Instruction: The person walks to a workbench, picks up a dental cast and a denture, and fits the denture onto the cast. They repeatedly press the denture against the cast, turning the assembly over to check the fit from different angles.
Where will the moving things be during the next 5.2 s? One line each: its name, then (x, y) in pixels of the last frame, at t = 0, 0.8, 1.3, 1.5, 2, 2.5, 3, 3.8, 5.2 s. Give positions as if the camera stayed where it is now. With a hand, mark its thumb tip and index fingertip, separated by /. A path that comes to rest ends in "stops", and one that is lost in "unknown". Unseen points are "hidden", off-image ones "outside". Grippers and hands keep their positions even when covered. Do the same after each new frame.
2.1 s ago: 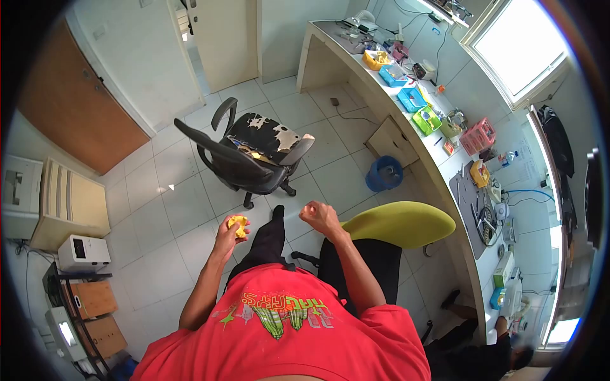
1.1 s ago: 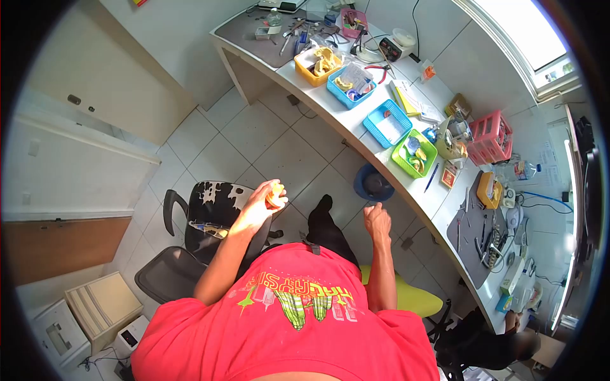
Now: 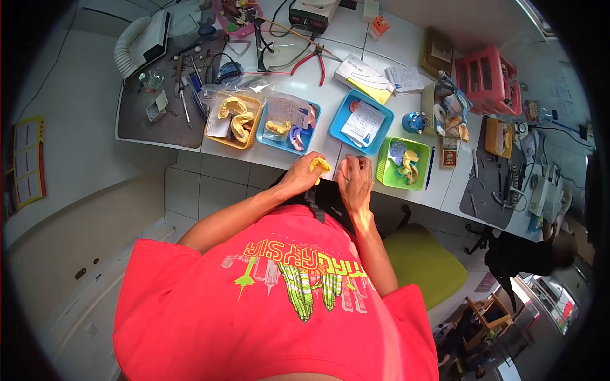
yellow dental cast: (320, 167) (329, 159) (334, 156) stops
pink dental model with teeth: (343, 171) (351, 160) stops
folded paper slip: (406, 79) (406, 79) (406, 79) (406, 79) (399, 81) (460, 127) (458, 196) (436, 174) (405, 166)
small blue and yellow cast pieces: (403, 155) (403, 155) (403, 155) (403, 155) (403, 155) (403, 155) (403, 150) (403, 142) (408, 151)
left hand: (318, 169)/(321, 157) (326, 160)/(318, 154) (324, 157)/(318, 154) (324, 161)/(317, 155) (266, 195)/(266, 190) (397, 160)/(397, 150) (404, 160)/(404, 153) (408, 164)/(405, 158) (403, 165)/(398, 162)
right hand: (342, 169)/(351, 155) (398, 226)/(398, 223) (402, 219)/(403, 222) (431, 133)/(431, 129) (403, 66)/(400, 63) (477, 136)/(479, 130) (469, 209)/(469, 208) (449, 182)/(449, 182) (437, 172)/(437, 165)

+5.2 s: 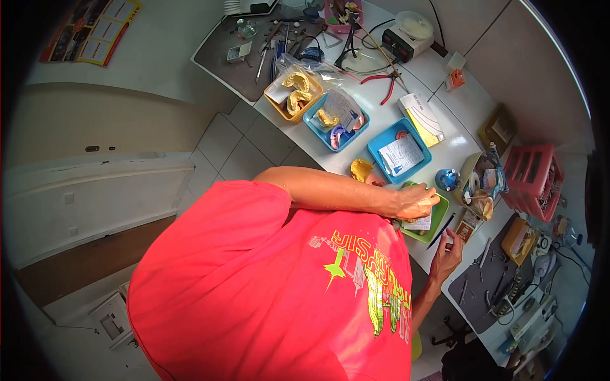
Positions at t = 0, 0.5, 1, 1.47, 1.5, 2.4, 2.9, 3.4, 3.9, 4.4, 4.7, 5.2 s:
pink dental model with teeth: (376, 180) (376, 180) (376, 180) (376, 180) (376, 180) (376, 180) (376, 180) (373, 182) (370, 181) (363, 176) (372, 180) (383, 173)
small blue and yellow cast pieces: (428, 200) (415, 207) stops
left hand: (417, 210)/(415, 206) (386, 191)/(396, 184) (336, 166)/(341, 165) (271, 130)/(276, 134) (267, 126)/(272, 130) (261, 100)/(279, 98) (252, 113)/(265, 117) (266, 156)/(268, 158) (317, 168)/(320, 165) (352, 176)/(348, 156) (351, 174)/(354, 169) (357, 162)/(354, 158)
right hand: (445, 235)/(449, 229) (427, 260)/(430, 263) (390, 260)/(395, 254) (353, 266)/(356, 264) (350, 270)/(354, 268) (390, 214)/(388, 205) (367, 210)/(370, 208) (364, 189)/(374, 172) (363, 180)/(371, 174) (357, 178)/(364, 169) (366, 181)/(370, 171) (378, 173)/(383, 160)

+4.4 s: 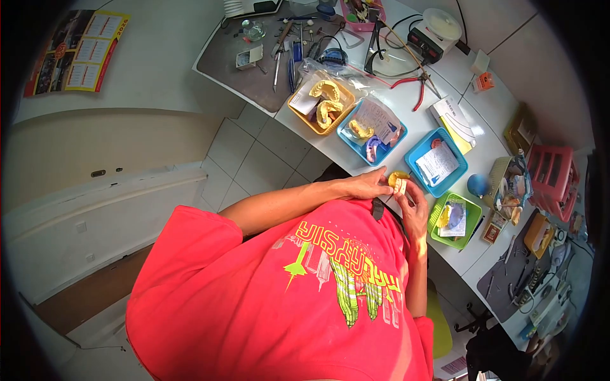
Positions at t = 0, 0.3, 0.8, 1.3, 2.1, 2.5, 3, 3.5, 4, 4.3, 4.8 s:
yellow dental cast: (397, 179) (397, 187) (404, 183) (406, 172) (407, 164) (411, 167) (414, 171) (413, 171) (414, 171) (417, 172) (427, 172)
pink dental model with teeth: (400, 188) (410, 193) (425, 189) (430, 187) (446, 180) (435, 182) (426, 179) (424, 179) (424, 180) (427, 180) (435, 179)
left hand: (392, 192)/(383, 166) (390, 187)/(390, 181) (399, 178)/(393, 173) (403, 149)/(410, 167) (406, 146)/(419, 152) (409, 160)/(420, 154) (413, 163)/(422, 159) (412, 164)/(423, 159) (413, 156)/(413, 160) (417, 160)/(417, 160) (420, 193)/(434, 150)
right hand: (398, 193)/(403, 182) (407, 197)/(409, 185) (424, 194)/(426, 177) (440, 187)/(431, 170) (439, 184)/(451, 166) (425, 191)/(445, 167) (417, 192)/(439, 162) (415, 192)/(439, 162) (413, 190)/(438, 167) (416, 191)/(443, 166) (425, 195)/(449, 179)

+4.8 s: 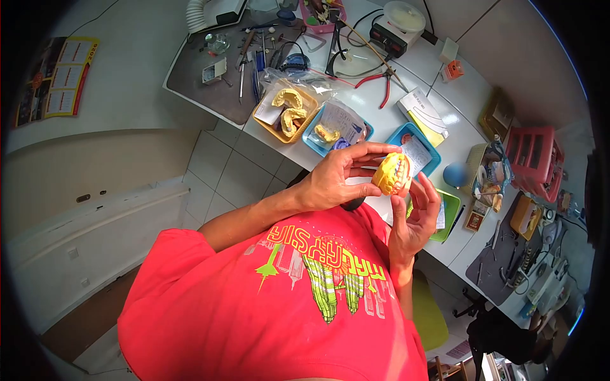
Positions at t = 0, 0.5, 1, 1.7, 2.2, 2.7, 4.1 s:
yellow dental cast: (389, 173) (392, 177) (395, 178) (401, 174) (416, 173) (417, 173) (408, 192)
pink dental model with teeth: (403, 177) (406, 180) (409, 183) (395, 190) (403, 181) (401, 170) (393, 184)
left hand: (382, 197)/(395, 150) (379, 200)/(396, 151) (380, 195)/(396, 153) (383, 173)/(377, 153) (391, 176)/(394, 163) (395, 176)/(399, 147) (393, 190)/(393, 165)
right hand: (391, 196)/(414, 177) (392, 201)/(414, 180) (396, 206)/(424, 180) (378, 201)/(407, 164) (387, 187)/(428, 171) (421, 187)/(432, 159) (409, 206)/(417, 174)

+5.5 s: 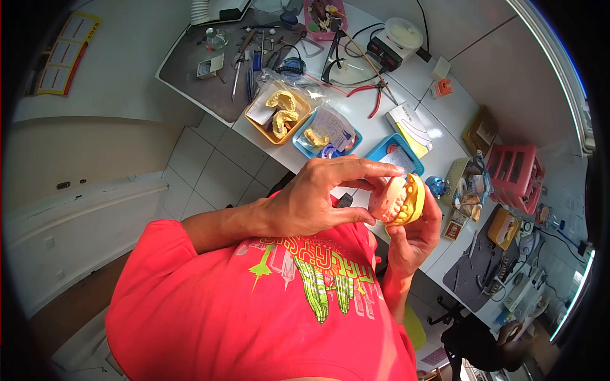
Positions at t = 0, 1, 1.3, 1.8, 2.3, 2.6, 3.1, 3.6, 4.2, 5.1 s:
yellow dental cast: (411, 200) (409, 203) (411, 202) (403, 195) (392, 190) (394, 192) (393, 191) (391, 191) (362, 184) (360, 198)
pink dental model with teeth: (389, 199) (386, 203) (387, 200) (387, 183) (377, 181) (377, 183) (375, 183) (374, 181) (341, 177) (334, 154)
left hand: (372, 222)/(396, 170) (367, 225)/(394, 176) (369, 226)/(395, 175) (373, 194)/(387, 162) (372, 191)/(377, 159) (371, 195)/(378, 162) (372, 192)/(375, 162) (371, 190)/(374, 162) (337, 186)/(345, 161) (333, 155)/(338, 138)
right hand: (389, 227)/(423, 185) (384, 232)/(419, 184) (385, 228)/(421, 182) (395, 205)/(422, 172) (379, 203)/(406, 170) (378, 208)/(405, 172) (381, 203)/(403, 170) (379, 202)/(403, 169) (344, 202)/(369, 172) (354, 207)/(362, 188)

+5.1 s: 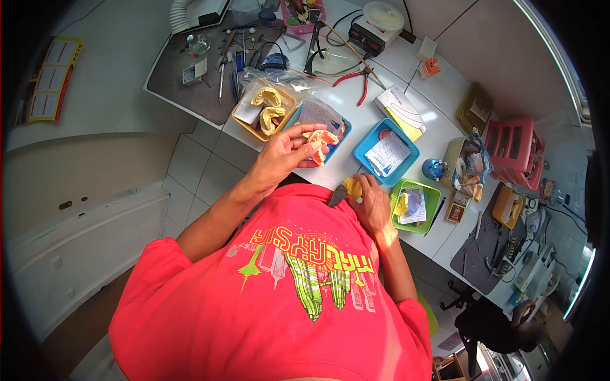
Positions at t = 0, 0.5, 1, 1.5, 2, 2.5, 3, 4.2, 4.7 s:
yellow dental cast: (353, 188) (353, 182) (357, 183) (357, 183) (355, 187) (366, 181) (376, 169) (367, 178) (367, 181)
pink dental model with teeth: (320, 145) (318, 156) (322, 161) (339, 160) (326, 151) (322, 162) (330, 168) (325, 194) (321, 191)
small pink partial denture: (384, 134) (384, 134) (383, 133) (373, 152) (369, 156) (353, 144) (362, 152) (350, 173) (351, 174)
left hand: (318, 145)/(323, 128) (308, 147)/(318, 141) (326, 148)/(334, 150) (373, 161)/(370, 148) (360, 165)/(370, 152) (351, 155)/(356, 145) (358, 158)/(363, 151) (354, 167)/(360, 177) (348, 173)/(359, 170)
right hand: (350, 198)/(357, 177) (359, 189)/(364, 174) (386, 133)/(390, 139) (378, 154)/(374, 158) (355, 195)/(359, 178) (360, 195)/(376, 166) (361, 189)/(394, 156) (367, 198)/(381, 161) (364, 199)/(379, 163)

